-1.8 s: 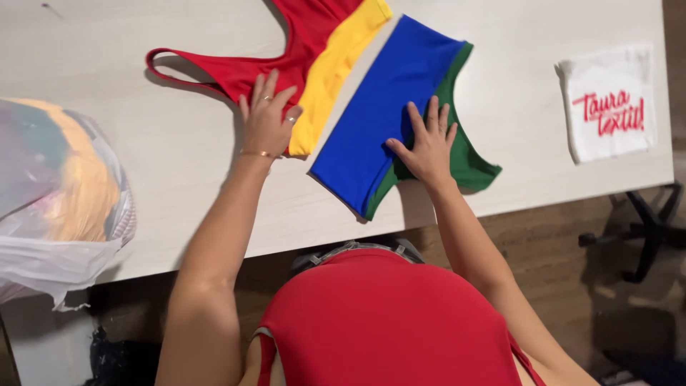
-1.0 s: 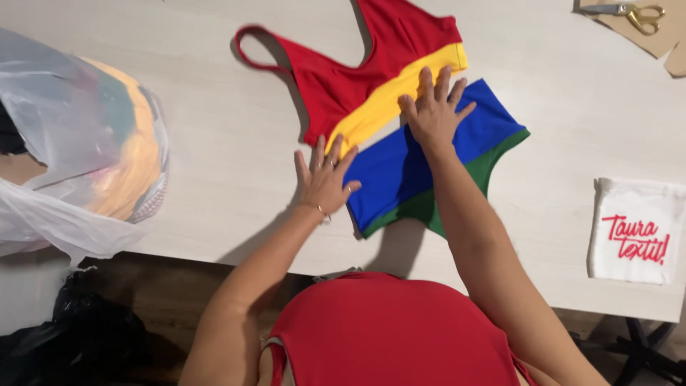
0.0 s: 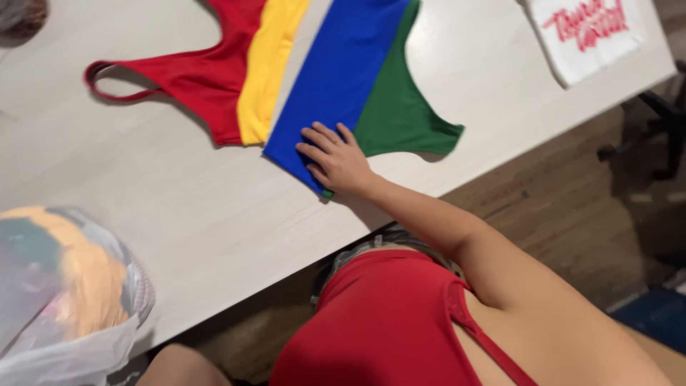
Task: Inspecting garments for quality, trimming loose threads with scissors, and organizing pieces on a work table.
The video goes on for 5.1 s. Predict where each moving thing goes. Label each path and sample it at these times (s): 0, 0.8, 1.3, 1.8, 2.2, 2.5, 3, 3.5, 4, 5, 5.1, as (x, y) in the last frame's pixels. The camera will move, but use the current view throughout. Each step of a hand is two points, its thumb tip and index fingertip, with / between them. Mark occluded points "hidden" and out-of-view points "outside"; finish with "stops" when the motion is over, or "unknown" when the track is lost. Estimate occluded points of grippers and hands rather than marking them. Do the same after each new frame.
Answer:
red and yellow bikini top: (220, 73) (305, 25) (249, 45) (249, 45) (249, 45) (249, 45) (249, 45) (249, 45) (249, 45) (249, 45) (234, 120)
blue and green bikini bottom: (359, 96) (372, 91) (372, 91) (372, 91) (372, 91) (372, 91) (372, 91) (372, 91) (414, 79) (127, 23) (128, 25)
white pouch with red lettering: (584, 30) (584, 30) (595, 24) (562, 27) (550, 24) (546, 28) (550, 26) outside (567, 8) stops
left hand: (246, 120)/(261, 115) (410, 7)/outside outside outside outside outside outside (500, 7)/outside (347, 135)/(307, 136) (121, 121)/(88, 125) (135, 116)/(78, 108)
right hand: (308, 164)/(299, 145) (570, 70)/(575, 52) outside outside outside outside outside outside outside outside outside

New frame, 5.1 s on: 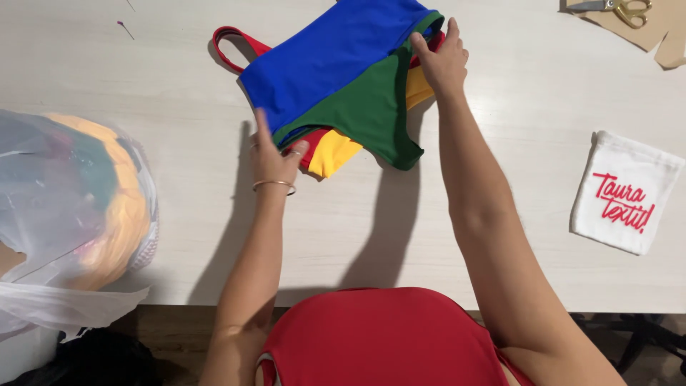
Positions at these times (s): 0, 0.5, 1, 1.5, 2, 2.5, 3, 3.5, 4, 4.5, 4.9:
red and yellow bikini top: (327, 148) (350, 185) (400, 248) (400, 248) (400, 248) (400, 248) (414, 165) (479, 175) (519, 186) outside outside
blue and green bikini bottom: (345, 77) (398, 130) (471, 203) (471, 204) (465, 229) (466, 221) (465, 216) (476, 236) (520, 249) (639, 216) (638, 269)
left hand: (301, 144)/(260, 113) (338, 189)/(348, 163) (480, 227)/(485, 212) (488, 276)/(510, 258) (475, 303)/(478, 289) (514, 269)/(520, 247) (500, 308)/(508, 269) (513, 329)/(537, 281) (624, 322)/(646, 322) outside outside
right hand: (412, 34)/(454, 18) (463, 144)/(489, 135) (605, 281)/(633, 279) (557, 326)/(577, 306) (585, 362)/(590, 346) (540, 296)/(553, 279) (542, 276)/(590, 258) (596, 313)/(595, 295) outside/(680, 319) outside outside

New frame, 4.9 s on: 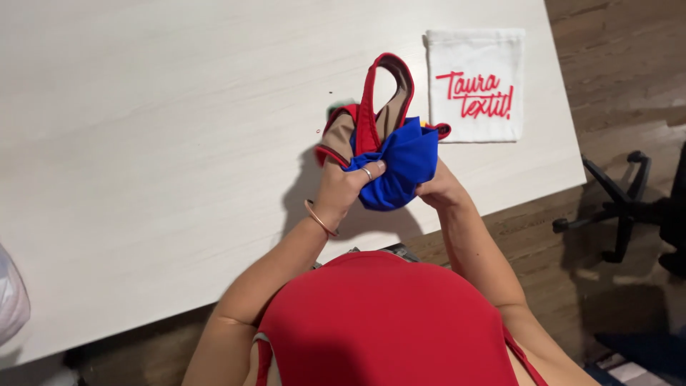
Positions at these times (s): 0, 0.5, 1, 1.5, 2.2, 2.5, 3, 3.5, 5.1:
red and yellow bikini top: (367, 123) (321, 131) (298, 76) (297, 13) outside outside outside hidden hidden
blue and green bikini bottom: (397, 166) (349, 161) (325, 75) outside outside outside outside outside hidden
left hand: (391, 163)/(372, 126) (277, 112)/(276, 108) (300, 68)/(286, 42) outside outside (252, 52)/(261, 46) (194, 196)/(205, 182) outside outside
right hand: (412, 189)/(391, 138) (370, 160)/(366, 131) (354, 70)/(354, 36) outside outside outside (283, 20)/(277, 6) outside outside

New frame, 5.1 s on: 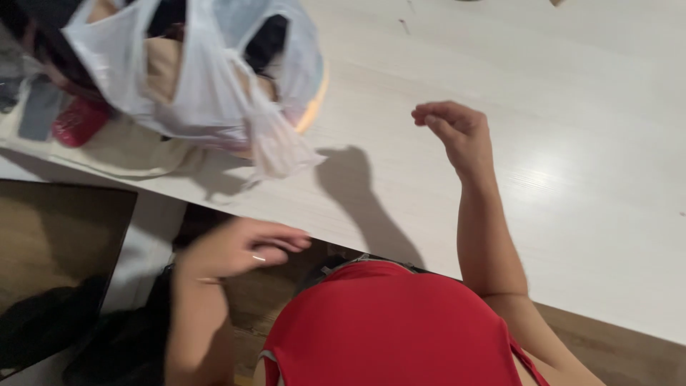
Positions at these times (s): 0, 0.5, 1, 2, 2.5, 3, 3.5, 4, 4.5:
left hand: (286, 250)/(303, 230) outside unknown
right hand: (424, 119)/(415, 107) (269, 46)/(265, 27) outside outside outside (516, 54)/(516, 45) outside outside outside

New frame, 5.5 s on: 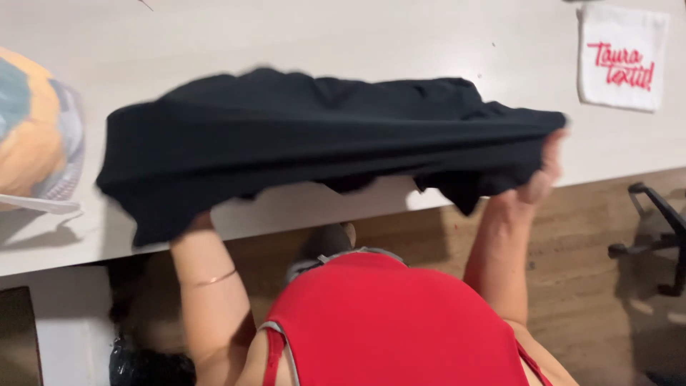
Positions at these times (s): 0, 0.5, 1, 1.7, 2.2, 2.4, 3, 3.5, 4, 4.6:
black fabric piece: (322, 139) (245, 95) outside (298, 29) (296, 18) (293, 14) outside outside outside outside
left hand: (134, 164)/(163, 129) (133, 53)/(146, 58) outside (243, 120)/(241, 112) (216, 79)/(218, 85) (253, 104)/(256, 105) outside (265, 32)/(262, 31) (374, 108)/(377, 115) (477, 80)/(466, 92)
right hand: (559, 126)/(526, 103) outside unknown

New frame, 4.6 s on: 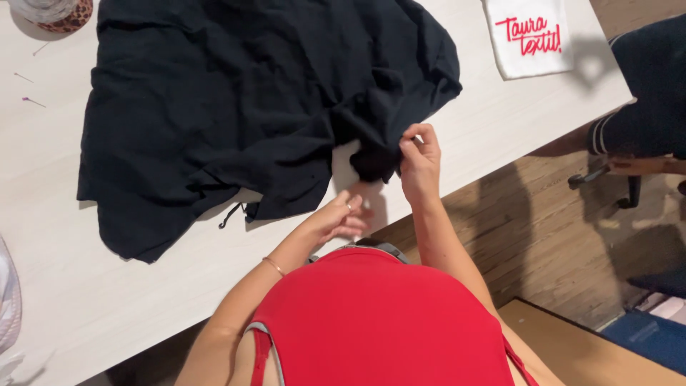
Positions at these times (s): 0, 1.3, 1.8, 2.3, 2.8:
black fabric piece: (263, 107) (272, 97) (277, 91) (271, 84) (227, 113)
left hand: (362, 194)/(361, 192) (371, 140)/(378, 138) (235, 106)/(249, 88) (89, 146)/(105, 85) (10, 166)/(53, 125)
right hand: (403, 140)/(408, 138) (401, 156)/(399, 145) (434, 141)/(430, 144) (444, 144)/(435, 141) (461, 153)/(453, 145)

